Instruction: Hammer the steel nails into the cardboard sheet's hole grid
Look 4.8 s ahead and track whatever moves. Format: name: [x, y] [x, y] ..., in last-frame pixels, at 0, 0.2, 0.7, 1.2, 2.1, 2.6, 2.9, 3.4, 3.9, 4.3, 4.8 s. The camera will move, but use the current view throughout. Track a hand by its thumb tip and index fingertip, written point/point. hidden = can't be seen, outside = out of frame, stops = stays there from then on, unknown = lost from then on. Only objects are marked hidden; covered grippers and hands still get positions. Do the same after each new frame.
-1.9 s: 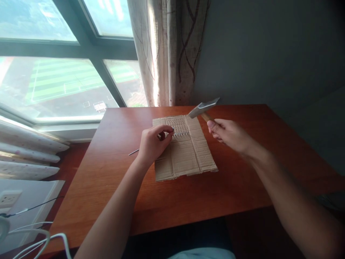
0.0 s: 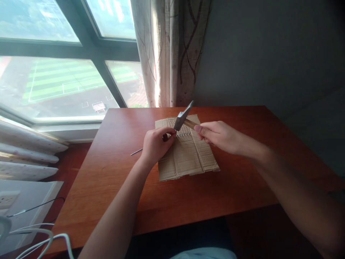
wooden-handled hammer: [191, 124] [193, 121] [190, 126] [187, 130] [249, 118] [272, 119] [274, 119] [274, 119] [274, 118] [272, 118] [196, 126]
steel nail: [136, 152] [136, 152] [136, 152] [136, 152] [140, 151] [141, 150] [140, 141] [172, 132] stops
left hand: [172, 136]/[175, 135] [173, 136]/[175, 136] [173, 139]/[174, 132] [173, 140]/[173, 122] [160, 128]/[162, 124] [139, 151]/[138, 154] [146, 140]/[145, 139] [170, 132]/[170, 131] [171, 134]/[171, 133] stops
right hand: [194, 126]/[205, 141] [196, 125]/[205, 140] [192, 128]/[202, 142] [189, 133]/[202, 145] [241, 118]/[237, 133] [264, 119]/[251, 133] [265, 119]/[251, 133] [266, 121]/[251, 134] [266, 120]/[250, 133] [265, 119]/[249, 132] [199, 130]/[207, 140]

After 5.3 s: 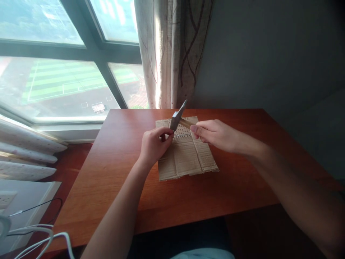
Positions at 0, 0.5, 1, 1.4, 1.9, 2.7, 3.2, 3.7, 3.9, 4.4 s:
wooden-handled hammer: [187, 124] [189, 123] [190, 125] [185, 130] [185, 130] [184, 133] [230, 123] [220, 135] [218, 135] [215, 135]
right hand: [188, 127]/[199, 140] [189, 127]/[199, 141] [192, 127]/[200, 141] [187, 132]/[199, 145] [186, 133]/[198, 145] [186, 134]/[198, 145] [224, 127]/[222, 128] [215, 135]/[217, 135] [212, 134]/[214, 134] [209, 132]/[213, 134]

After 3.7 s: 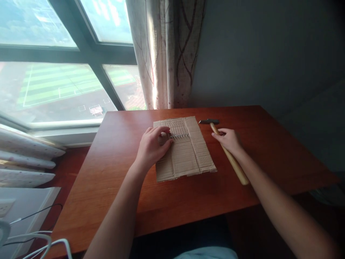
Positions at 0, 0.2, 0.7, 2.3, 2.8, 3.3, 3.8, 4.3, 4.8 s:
cardboard sheet with hole grid: [183, 148] [183, 148] [183, 148] [240, 129] stops
left hand: [170, 140]/[170, 133] [170, 140]/[170, 134] [170, 140]/[170, 134] [227, 127]/[224, 126] [226, 126]/[222, 125] [187, 139]/[186, 145] [185, 146]/[186, 145] stops

